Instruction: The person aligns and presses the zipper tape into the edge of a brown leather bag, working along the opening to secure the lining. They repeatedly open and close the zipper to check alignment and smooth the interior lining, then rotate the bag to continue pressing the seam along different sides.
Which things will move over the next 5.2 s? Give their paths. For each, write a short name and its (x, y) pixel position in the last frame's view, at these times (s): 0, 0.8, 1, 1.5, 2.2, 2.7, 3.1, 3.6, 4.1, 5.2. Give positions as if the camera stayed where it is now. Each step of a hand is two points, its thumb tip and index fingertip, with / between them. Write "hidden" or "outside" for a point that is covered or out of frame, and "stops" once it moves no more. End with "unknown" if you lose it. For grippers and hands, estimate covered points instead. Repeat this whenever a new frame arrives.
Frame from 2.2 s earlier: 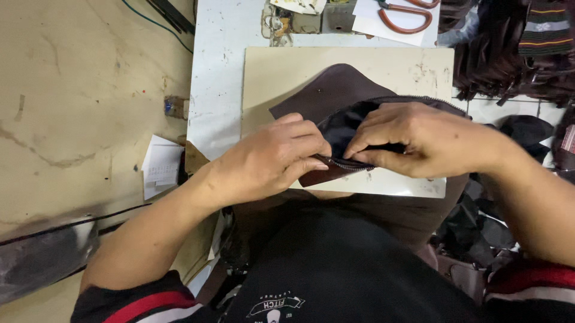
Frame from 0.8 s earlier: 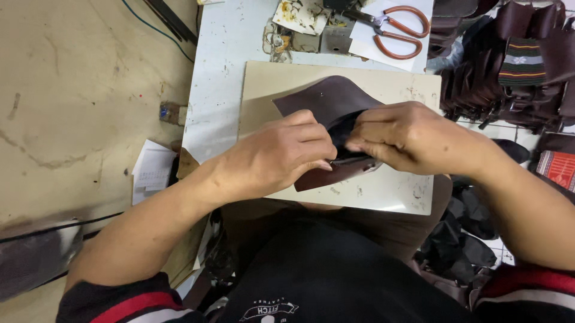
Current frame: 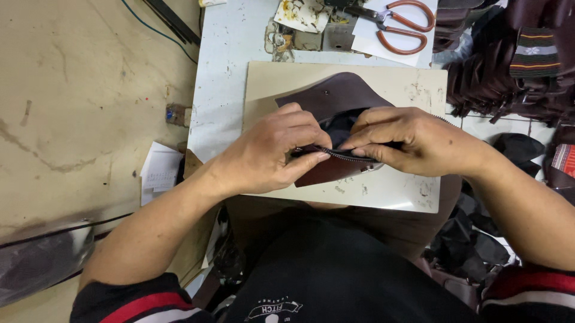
brown leather zipper bag with black lining: (340, 130) (339, 130) (339, 131) (340, 131) (341, 131) (346, 131) (346, 136) (357, 135) (353, 131) (347, 137)
left hand: (327, 158)/(329, 147) (328, 154)/(327, 145) (327, 152)/(326, 146) (324, 157)/(326, 150) (330, 156)/(328, 152) (334, 160)/(337, 142) (339, 158)/(335, 158) (337, 153)/(346, 145) (335, 150)/(342, 145) (333, 160)/(346, 160)
right hand: (362, 156)/(337, 148) (364, 148)/(340, 141) (361, 151)/(339, 146) (362, 157)/(337, 151) (365, 156)/(339, 157) (353, 156)/(354, 147) (350, 163)/(349, 154) (361, 161)/(369, 150) (366, 153)/(361, 149) (368, 142)/(368, 135)

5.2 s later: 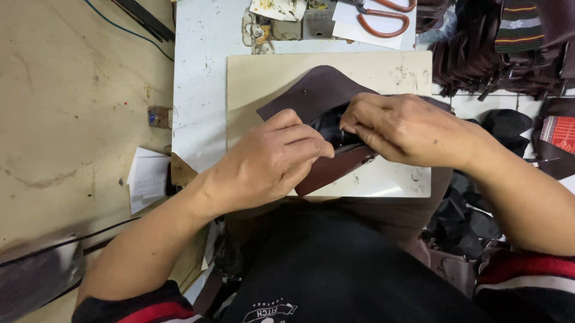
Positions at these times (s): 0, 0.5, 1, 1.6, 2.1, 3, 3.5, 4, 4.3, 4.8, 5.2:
brown leather zipper bag with black lining: (331, 129) (330, 129) (320, 126) (327, 129) (326, 131) (325, 137) (330, 123) (334, 125) (354, 150) (335, 159) (320, 162)
left hand: (317, 155)/(330, 154) (322, 159)/(323, 151) (318, 160)/(322, 160) (315, 156)/(313, 154) (316, 158)/(318, 153) (298, 160)/(308, 164) (296, 141)/(311, 126) (322, 160)/(325, 166) (338, 147)/(337, 153) (348, 184)/(339, 150) (310, 158)/(311, 162)
right hand: (352, 133)/(352, 126) (352, 156)/(333, 152) (329, 151)/(323, 149) (350, 151)/(331, 150) (349, 157)/(328, 155) (347, 178)/(331, 160) (357, 170)/(339, 135) (381, 160)/(359, 139) (390, 174)/(374, 154) (355, 161)/(353, 157) (350, 167)/(343, 165)

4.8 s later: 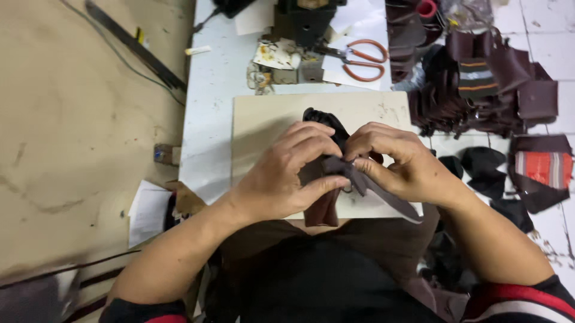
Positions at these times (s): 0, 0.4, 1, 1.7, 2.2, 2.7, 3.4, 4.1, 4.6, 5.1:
brown leather zipper bag with black lining: (336, 165) (324, 168) (338, 167) (338, 173) (357, 163) (352, 174) (354, 158) (352, 160) stops
left hand: (348, 185)/(339, 157) (315, 166)/(316, 166) (326, 190)/(331, 181) (318, 205)/(325, 201) (341, 191)/(337, 181) (341, 212)/(344, 210) (331, 195)/(333, 199) (334, 203)/(339, 198) (326, 202)/(335, 200) (327, 204)/(333, 199)
right hand: (352, 165)/(351, 164) (349, 171)/(342, 171) (355, 183)/(354, 183) (345, 194)/(337, 195) (357, 191)/(349, 184) (371, 206)/(364, 198) (353, 208)/(350, 199) (352, 212)/(344, 201) (351, 210)/(346, 203) (349, 210)/(340, 196)

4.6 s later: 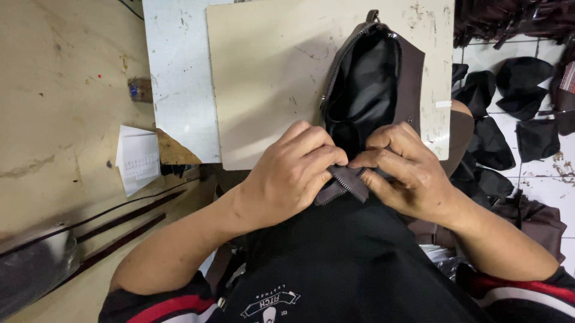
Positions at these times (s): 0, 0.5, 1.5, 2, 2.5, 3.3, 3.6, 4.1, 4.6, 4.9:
left hand: (329, 162)/(341, 162) (330, 164)/(338, 160) (332, 165)/(334, 164) (328, 165)/(337, 165) (329, 169)/(335, 169) (328, 162)/(332, 173) (331, 160)/(332, 172) (333, 163)/(330, 174) (340, 165)/(329, 163) (340, 165)/(337, 143)
right hand: (360, 174)/(354, 163) (358, 174)/(348, 153) (357, 176)/(348, 157) (358, 178)/(351, 164) (364, 181)/(368, 150) (363, 175)/(353, 164) (366, 175)/(353, 165) (370, 174)/(353, 169) (348, 199)/(353, 158) (359, 172)/(353, 157)

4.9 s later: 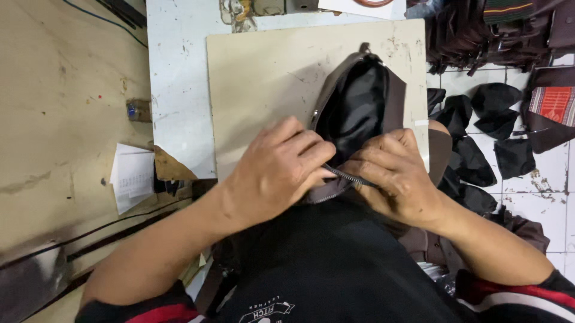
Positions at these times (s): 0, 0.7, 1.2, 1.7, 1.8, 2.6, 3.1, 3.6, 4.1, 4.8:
brown leather zipper bag with black lining: (354, 124) (359, 125) (371, 113) (364, 120) (364, 120) (373, 121) (367, 109) (371, 104) stops
left hand: (330, 174)/(327, 153) (335, 150)/(326, 167) (358, 132)/(333, 144) (344, 146)/(323, 154) (341, 145)/(322, 153) (342, 164)/(350, 141) (329, 140)/(311, 137) (344, 133)/(336, 127) stops
right hand: (347, 180)/(341, 167) (372, 175)/(360, 164) (375, 172)/(366, 158) (376, 172)/(362, 157) (375, 171)/(363, 157) (386, 169)/(373, 156) (406, 157)/(388, 144) (393, 146)/(391, 138) (390, 143)/(395, 141) (388, 144)/(391, 137)

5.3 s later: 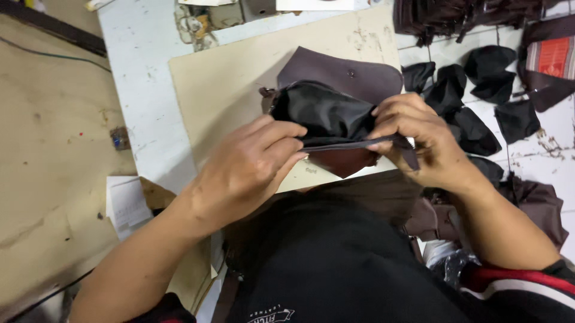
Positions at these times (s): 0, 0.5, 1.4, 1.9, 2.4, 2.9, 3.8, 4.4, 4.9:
brown leather zipper bag with black lining: (334, 113) (327, 118) (309, 120) (311, 123) (313, 126) (320, 130) (322, 138) (321, 135) (321, 141)
left hand: (304, 154)/(298, 145) (287, 152)/(283, 122) (290, 152)/(287, 138) (294, 152)/(292, 140) (302, 160)/(300, 148) (312, 169)/(310, 158) (307, 175)/(296, 170) (308, 178)/(307, 169) (348, 192)/(327, 193)
right hand: (370, 148)/(370, 142) (358, 152)/(354, 132) (343, 145)/(322, 141) (345, 142)/(321, 142) (348, 149)/(319, 153) (360, 181)/(334, 157) (366, 176)/(360, 160) (370, 179)/(370, 146) (377, 187)/(380, 157)

